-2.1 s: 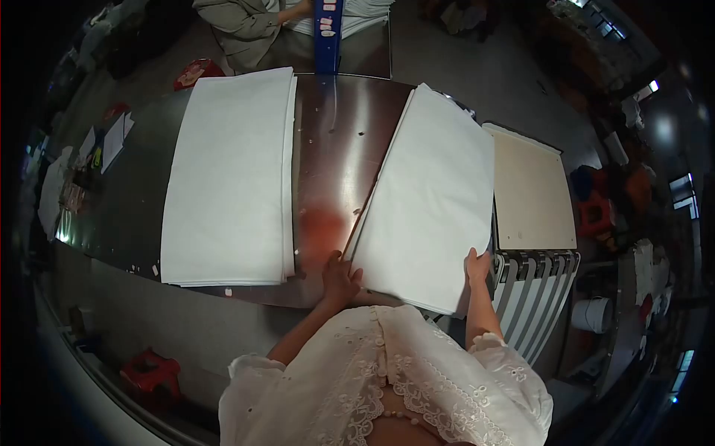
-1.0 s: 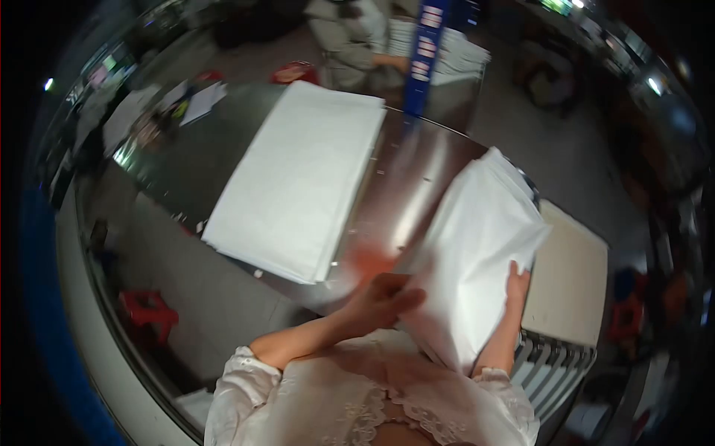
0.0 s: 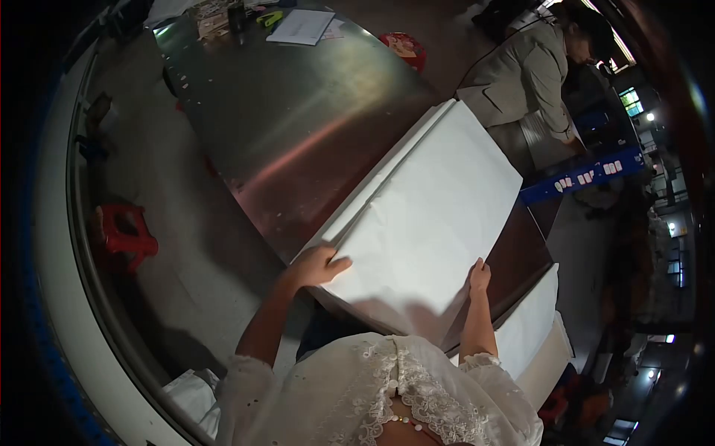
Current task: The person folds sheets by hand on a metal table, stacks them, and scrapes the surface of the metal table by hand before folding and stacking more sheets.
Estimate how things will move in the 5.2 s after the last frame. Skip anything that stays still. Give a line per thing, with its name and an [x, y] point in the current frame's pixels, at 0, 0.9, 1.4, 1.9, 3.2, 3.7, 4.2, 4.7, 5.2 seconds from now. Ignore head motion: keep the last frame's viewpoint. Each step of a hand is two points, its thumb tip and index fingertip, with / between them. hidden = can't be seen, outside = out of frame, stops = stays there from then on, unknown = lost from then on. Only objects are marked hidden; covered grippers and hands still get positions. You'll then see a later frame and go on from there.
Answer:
bundle of folded white sheets: [422, 223] [427, 211] [377, 174] [309, 104] stops
bundle of folded white sheets: [525, 329] [525, 329] [525, 329] [525, 329] [506, 350] [513, 354] [503, 349] [502, 353] [503, 359]
stack of folded white sheets: [363, 195] [314, 233] [274, 265] [344, 169] stops
left hand: [349, 261]/[329, 266] [358, 218]/[343, 222] [325, 168]/[317, 173] [447, 341]/[451, 330] [457, 374]/[454, 364] [503, 407]/[498, 400] [459, 374]/[451, 362] [475, 388]/[468, 378] [474, 401]/[468, 396]
right hand: [480, 258]/[480, 264] [472, 262]/[469, 264] [436, 232]/[441, 235] [491, 328]/[503, 325] [490, 401]/[490, 403] [488, 400]/[486, 403] [488, 401]/[484, 404] [489, 400]/[482, 399] [485, 405]/[475, 404]

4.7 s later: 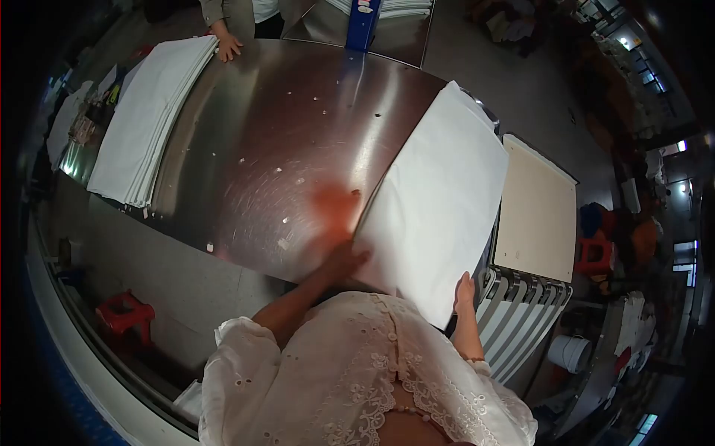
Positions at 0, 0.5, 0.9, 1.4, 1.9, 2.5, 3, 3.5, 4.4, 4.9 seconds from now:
bundle of folded white sheets: [436, 203] [431, 207] [351, 199] [305, 168] [250, 142] [137, 73] [145, 113] [141, 118] [104, 119] [177, 76]
left hand: [372, 255]/[364, 247] [360, 270]/[354, 267] [251, 259]/[255, 258] [222, 220]/[225, 221] [133, 159]/[139, 166] [54, 163]/[56, 164] [86, 166]/[90, 167] [87, 171]/[91, 174] [85, 173]/[88, 170] [132, 193]/[130, 174]
right hand: [466, 272]/[464, 276] [458, 280]/[451, 285] [392, 282]/[396, 294] [356, 233]/[354, 252] [288, 146]/[298, 148] [130, 55]/[139, 51] [170, 98]/[180, 105] [159, 107]/[172, 115] [140, 143]/[159, 143] [175, 240]/[184, 223]

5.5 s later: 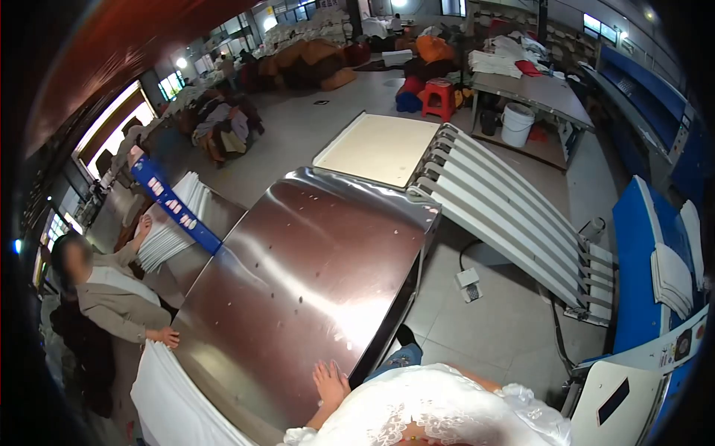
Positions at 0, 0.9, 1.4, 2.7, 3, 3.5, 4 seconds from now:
left hand: [344, 376]/[331, 362] [366, 278]/[353, 267] [359, 269]/[343, 263] [391, 256]/[379, 248] [389, 256]/[377, 247] unknown
right hand: [431, 368]/[435, 364] [461, 271]/[463, 271] [442, 248]/[445, 249] [444, 249]/[444, 251] [442, 250]/[442, 252] [442, 248]/[443, 250] [442, 243]/[443, 246]

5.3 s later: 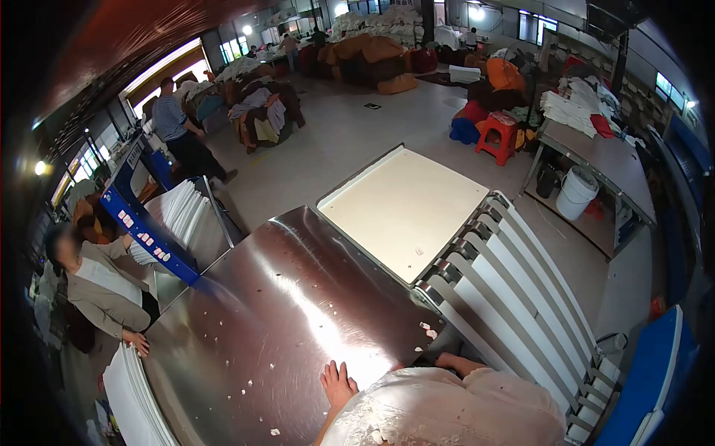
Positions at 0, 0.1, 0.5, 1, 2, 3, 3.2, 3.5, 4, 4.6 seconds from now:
right hand: [431, 364]/[434, 364] [431, 364]/[435, 363] [432, 365]/[436, 363] [432, 364]/[437, 363] [431, 364]/[436, 363] [442, 384]/[426, 365] [431, 440]/[419, 418] [442, 421]/[431, 403] [427, 411]/[421, 394] [423, 417]/[419, 403]

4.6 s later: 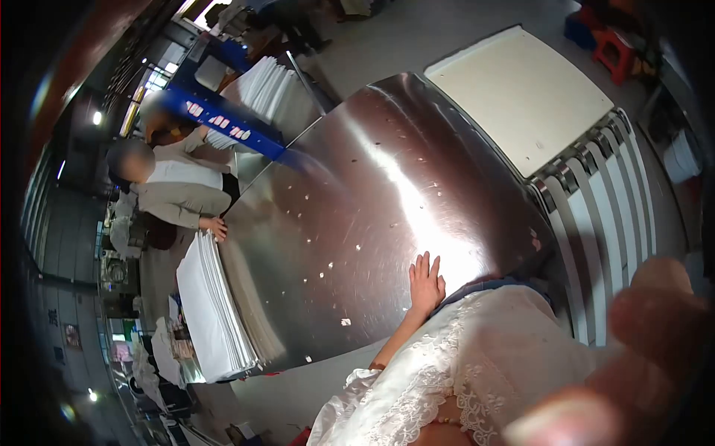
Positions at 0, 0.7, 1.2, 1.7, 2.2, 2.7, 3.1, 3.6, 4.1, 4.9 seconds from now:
right hand: [559, 442]/[566, 423] [576, 438]/[584, 425] outside/[588, 441] outside/[576, 440] outside [473, 232]/[468, 218] [486, 263]/[480, 241] stops

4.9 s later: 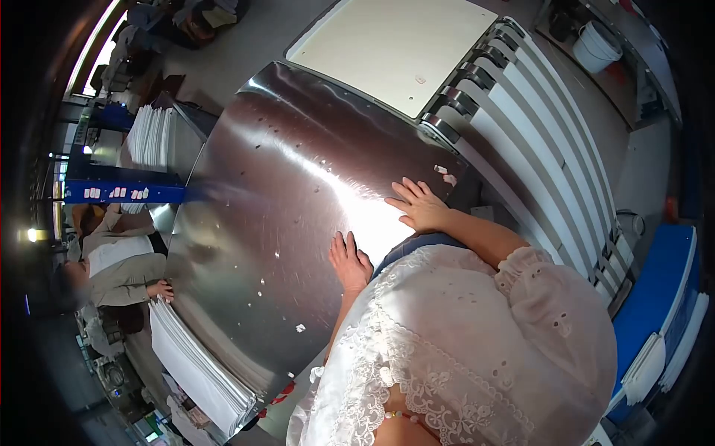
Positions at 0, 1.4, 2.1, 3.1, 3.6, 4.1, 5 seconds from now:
right hand: [403, 220]/[389, 199] [439, 169]/[446, 169] [439, 169]/[440, 167] [439, 169]/[443, 166] [441, 172]/[446, 165] [435, 166]/[442, 166] [436, 163]/[441, 165]

